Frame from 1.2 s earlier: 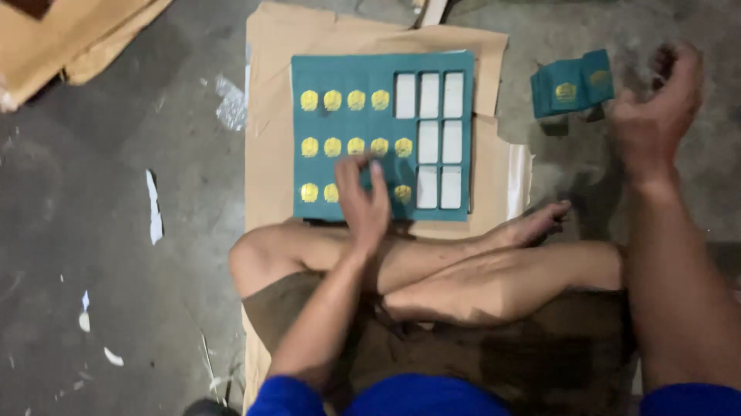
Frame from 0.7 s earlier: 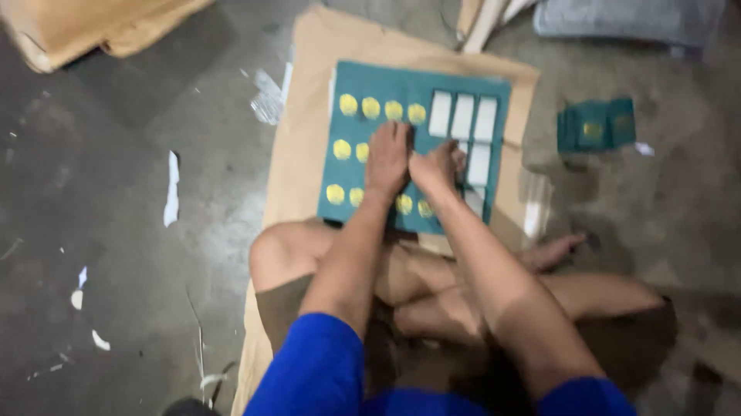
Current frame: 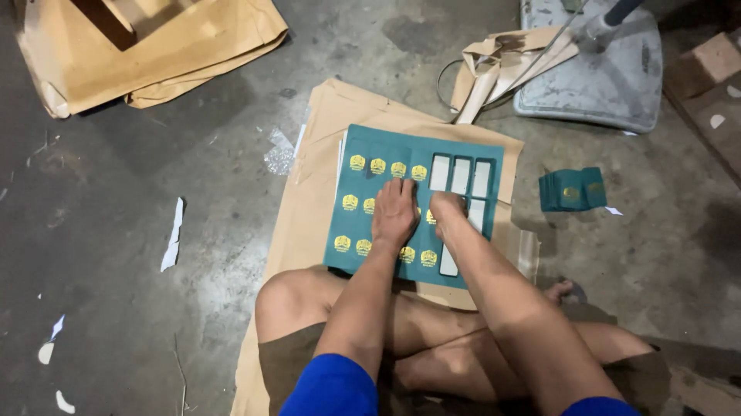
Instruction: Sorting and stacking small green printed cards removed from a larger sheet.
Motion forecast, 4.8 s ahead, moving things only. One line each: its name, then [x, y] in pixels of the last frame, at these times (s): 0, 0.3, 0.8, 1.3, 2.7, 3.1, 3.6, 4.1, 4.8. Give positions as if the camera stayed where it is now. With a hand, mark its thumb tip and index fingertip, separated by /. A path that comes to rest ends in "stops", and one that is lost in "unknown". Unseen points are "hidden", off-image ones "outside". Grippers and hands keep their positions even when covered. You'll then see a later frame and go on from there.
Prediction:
small stack of green printed cards: [432, 215] [433, 216] [425, 214] [426, 210] [436, 210] [481, 299] [479, 405] outside outside
left hand: [413, 195]/[413, 187] [413, 194]/[412, 189] [404, 193]/[404, 187] [403, 196]/[411, 174] [432, 194]/[427, 192] [448, 271]/[443, 264] [454, 347]/[461, 351] [457, 368]/[476, 406] [473, 388]/outside
right hand: [440, 197]/[442, 201] [442, 202]/[443, 205] [436, 197]/[429, 195] [437, 190]/[430, 194] [449, 212]/[450, 198] [476, 306]/[473, 280] [489, 414]/[486, 385] [500, 412]/[489, 396] [522, 414]/[497, 398]

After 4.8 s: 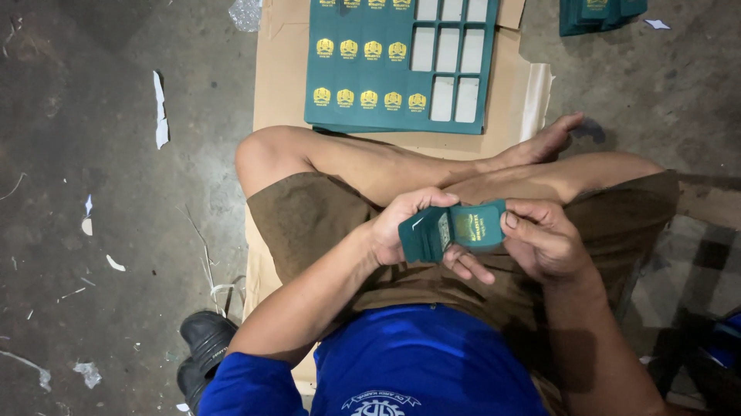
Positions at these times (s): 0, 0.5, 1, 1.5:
small stack of green printed cards: [453, 229] [450, 232] [462, 217] [454, 200]
left hand: [452, 195]/[492, 232] [453, 195]/[489, 233] [462, 214]/[449, 196] [442, 174]/[450, 175]
right hand: [510, 219]/[485, 208] [513, 227]/[489, 213] [510, 191]/[455, 205] [471, 213]/[483, 182]

